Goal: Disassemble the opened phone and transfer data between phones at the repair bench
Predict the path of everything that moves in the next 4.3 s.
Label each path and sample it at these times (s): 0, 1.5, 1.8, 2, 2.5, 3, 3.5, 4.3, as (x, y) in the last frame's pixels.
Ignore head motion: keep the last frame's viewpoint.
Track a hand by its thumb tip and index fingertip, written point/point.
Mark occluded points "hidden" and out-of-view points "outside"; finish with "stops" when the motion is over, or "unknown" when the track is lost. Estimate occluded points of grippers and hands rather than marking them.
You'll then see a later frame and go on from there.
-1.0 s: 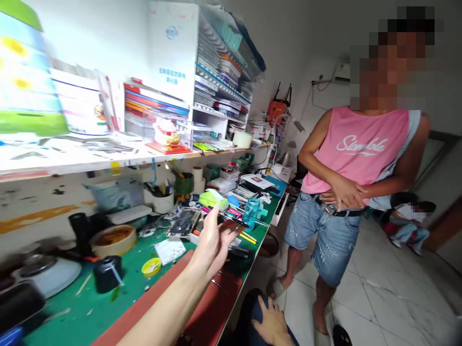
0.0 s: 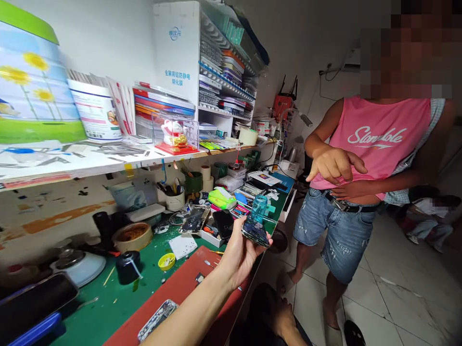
smartphone with purple portrait wallpaper: (256, 233) (268, 252) (268, 253) (271, 254) (298, 269) (301, 287) (300, 287) (306, 289)
left hand: (248, 218)/(259, 222) (264, 239)/(271, 241) (265, 240)/(270, 243) (266, 241)/(270, 241) (286, 257)/(292, 262) (294, 281)/(299, 282) (294, 281)/(297, 282) (298, 283)/(300, 284)
right hand: (266, 314)/(268, 290) (265, 314)/(269, 289) (266, 305)/(268, 293) (288, 288)/(285, 278) (314, 277)/(312, 268) (317, 292)/(312, 282) (315, 291)/(310, 281) (322, 294)/(317, 283)

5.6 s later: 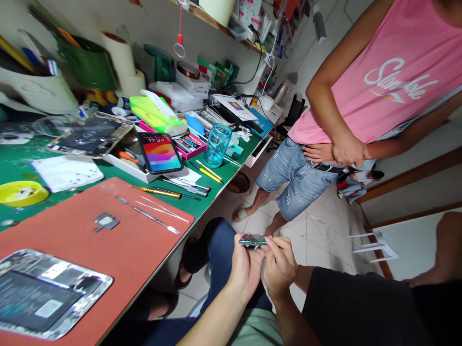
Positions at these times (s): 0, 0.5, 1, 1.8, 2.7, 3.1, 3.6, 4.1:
right hand: (267, 243)/(264, 237) (269, 244)/(266, 238) (270, 245)/(264, 242) (265, 246)/(267, 234) (260, 245)/(264, 236) (258, 243)/(262, 235) (261, 242)/(265, 231) (263, 241)/(266, 229)

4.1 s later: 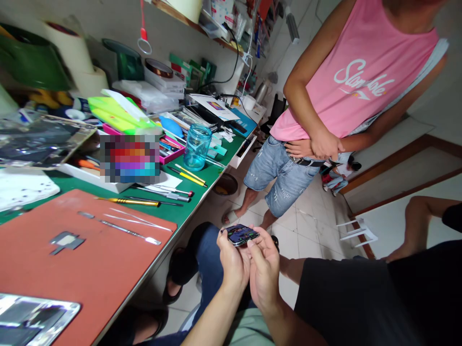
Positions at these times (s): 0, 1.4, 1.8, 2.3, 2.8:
smartphone with purple portrait wallpaper: (241, 234) (247, 236) (246, 236) (247, 236) (244, 223)
right hand: (251, 240)/(254, 229) (255, 238)/(254, 229) (255, 238)/(254, 230) (257, 241)/(257, 231) (265, 244)/(268, 229)

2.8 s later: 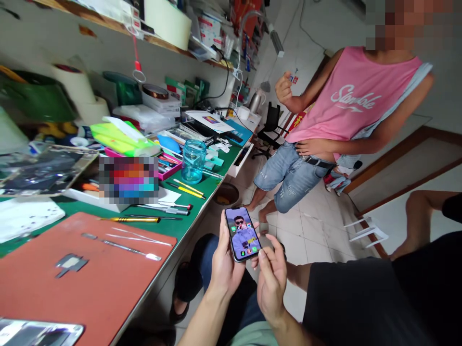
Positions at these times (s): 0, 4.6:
smartphone with purple portrait wallpaper: (243, 232) (201, 238)
left hand: (230, 224)/(228, 212) outside
right hand: (264, 251)/(267, 235) (193, 260)/(209, 233)

